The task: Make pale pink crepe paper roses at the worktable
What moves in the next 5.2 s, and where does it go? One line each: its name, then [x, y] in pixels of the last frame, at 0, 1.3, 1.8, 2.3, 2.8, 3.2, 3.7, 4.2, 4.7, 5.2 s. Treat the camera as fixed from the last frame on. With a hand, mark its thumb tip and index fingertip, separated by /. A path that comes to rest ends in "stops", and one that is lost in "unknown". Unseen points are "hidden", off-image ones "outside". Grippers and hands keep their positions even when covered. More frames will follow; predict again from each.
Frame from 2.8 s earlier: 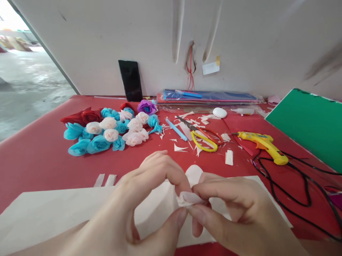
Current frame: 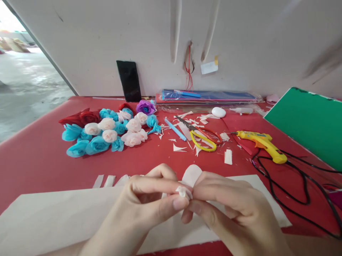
pale pink crepe paper rosebud on wire stem: [184, 192] [183, 186] [184, 188] [181, 190] [182, 202] [183, 204] [182, 207] [182, 206] [182, 202] [190, 185]
left hand: [191, 193]/[196, 206] [190, 187]/[189, 201] [188, 192]/[192, 204] [190, 196]/[193, 199] [182, 201]/[200, 199] [183, 208]/[195, 207] [182, 207]/[195, 209] [184, 202]/[196, 205] [185, 202]/[193, 201] [172, 181]/[186, 180]
right hand: [186, 199]/[181, 232] [190, 199]/[181, 213] [183, 198]/[177, 242] [179, 195]/[191, 242] [190, 201]/[176, 207] [188, 201]/[178, 212] [190, 204]/[179, 213] [188, 203]/[175, 209] [186, 203]/[177, 211] [192, 191]/[181, 200]

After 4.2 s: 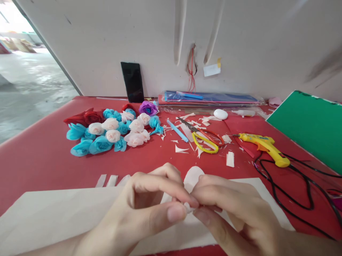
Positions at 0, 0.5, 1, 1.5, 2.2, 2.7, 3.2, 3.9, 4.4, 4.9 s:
pale pink crepe paper rosebud on wire stem: [188, 208] [186, 203] [195, 186] [201, 165] [190, 166] [190, 167] [196, 179] [209, 216] [198, 196] [189, 192]
pale pink crepe paper petal: hidden hidden hidden hidden [168, 182] [170, 181] [179, 171] [190, 193] [192, 190] [187, 187]
left hand: [190, 203]/[201, 207] [191, 203]/[198, 203] [178, 182]/[192, 181] [178, 168]/[184, 175] [164, 183]/[166, 184] [166, 177]/[169, 181] [176, 164]/[176, 171] [195, 198]/[205, 199] [192, 196]/[204, 206] [193, 192]/[200, 207]
right hand: [192, 205]/[180, 210] [190, 205]/[182, 212] [196, 192]/[185, 201] [199, 169]/[196, 192] [191, 169]/[192, 185] [192, 171]/[193, 187] [194, 184]/[186, 195] [205, 207]/[184, 209] [199, 195]/[185, 203] [195, 193]/[187, 205]

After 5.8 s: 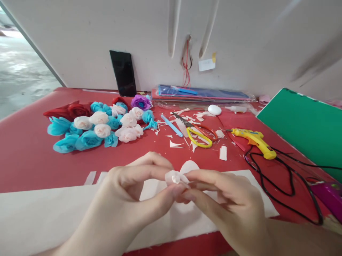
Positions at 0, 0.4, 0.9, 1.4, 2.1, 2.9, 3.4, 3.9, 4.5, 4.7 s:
pale pink crepe paper rosebud on wire stem: [176, 179] [174, 176] [172, 183] [171, 191] [173, 194] [172, 194] [173, 192] [175, 190] stops
pale pink crepe paper petal: [175, 178] [175, 175] [175, 182] [175, 192] [175, 196] [177, 197] [176, 195] [178, 193] stops
left hand: [182, 184]/[191, 193] [183, 182]/[188, 197] [180, 184]/[181, 191] [176, 201]/[175, 200] [178, 197]/[176, 201] [168, 205]/[172, 205] [166, 200]/[178, 200] [168, 196]/[183, 196] [167, 193]/[182, 197] [171, 191]/[183, 196]
right hand: [181, 192]/[178, 185] [184, 187]/[182, 193] [184, 191]/[180, 207] [178, 197]/[175, 216] [175, 203]/[177, 221] [178, 198]/[180, 221] [177, 200]/[182, 219] [177, 197]/[177, 213] [178, 195]/[184, 213] [179, 195]/[183, 212]

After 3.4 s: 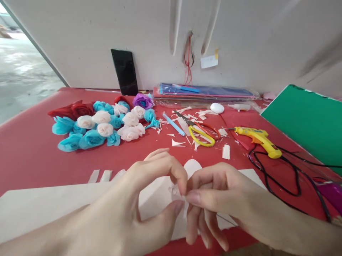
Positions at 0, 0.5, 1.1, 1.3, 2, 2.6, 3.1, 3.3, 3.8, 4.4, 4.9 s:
pale pink crepe paper rosebud on wire stem: [175, 191] [177, 189] [177, 188] [177, 187] [176, 183] [176, 185] [176, 185] [177, 186] [178, 192] [174, 201] [173, 208]
pale pink crepe paper petal: [178, 195] [180, 192] [181, 192] [180, 192] [183, 191] [182, 193] [180, 198] [182, 200] [182, 204] [181, 208] [181, 216]
left hand: [169, 199]/[181, 199] [170, 195]/[186, 195] [169, 192]/[184, 196] [174, 191]/[186, 195] [180, 189]/[184, 189] [176, 198]/[181, 194] [164, 207]/[183, 195] [162, 203]/[186, 195] [165, 198]/[184, 203] [170, 201]/[175, 212] [168, 199]/[181, 226]
right hand: [180, 200]/[184, 219] [180, 197]/[179, 212] [181, 195]/[186, 212] [182, 194]/[186, 212] [188, 196]/[174, 203] [193, 194]/[182, 209] [192, 195]/[203, 231] [191, 199]/[198, 232] [193, 205]/[187, 234] [203, 208]/[199, 241] [192, 210]/[186, 224]

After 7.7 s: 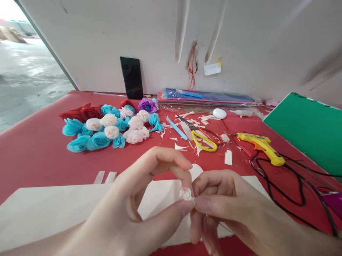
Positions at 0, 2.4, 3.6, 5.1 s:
pale pink crepe paper rosebud on wire stem: [186, 194] [193, 216] [195, 190] [195, 187]
pale pink crepe paper petal: [187, 196] [194, 215] [195, 191] [196, 188]
left hand: [186, 200]/[189, 183] [185, 201]/[185, 217] [176, 184]/[184, 198] [175, 181]/[183, 198]
right hand: [189, 202]/[193, 214] [194, 204]/[186, 213] [196, 197]/[196, 214] [196, 191]/[192, 205]

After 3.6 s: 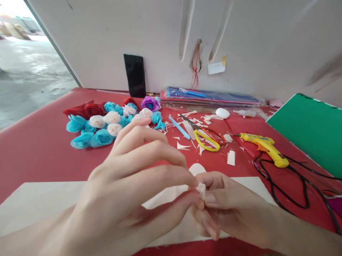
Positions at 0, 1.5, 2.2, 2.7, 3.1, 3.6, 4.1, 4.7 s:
pale pink crepe paper rosebud on wire stem: [201, 190] [201, 187] [203, 198] [201, 200] [200, 189] [202, 201] [209, 236] [207, 242]
pale pink crepe paper petal: [201, 191] [202, 188] [204, 197] [201, 199] [201, 190] [202, 201] [209, 235] [207, 241]
left hand: [181, 183]/[190, 197] [180, 180]/[189, 197] [187, 196]/[197, 209] [185, 195]/[199, 205] [186, 191]/[197, 200] [192, 183]/[195, 205] [191, 216]/[211, 238] [178, 221]/[207, 251]
right hand: [202, 197]/[202, 214] [203, 191]/[199, 204] [203, 186]/[201, 199] [200, 189]/[195, 204] [195, 187]/[196, 199] [202, 195]/[202, 211] [207, 221]/[207, 238] [200, 228]/[201, 239]

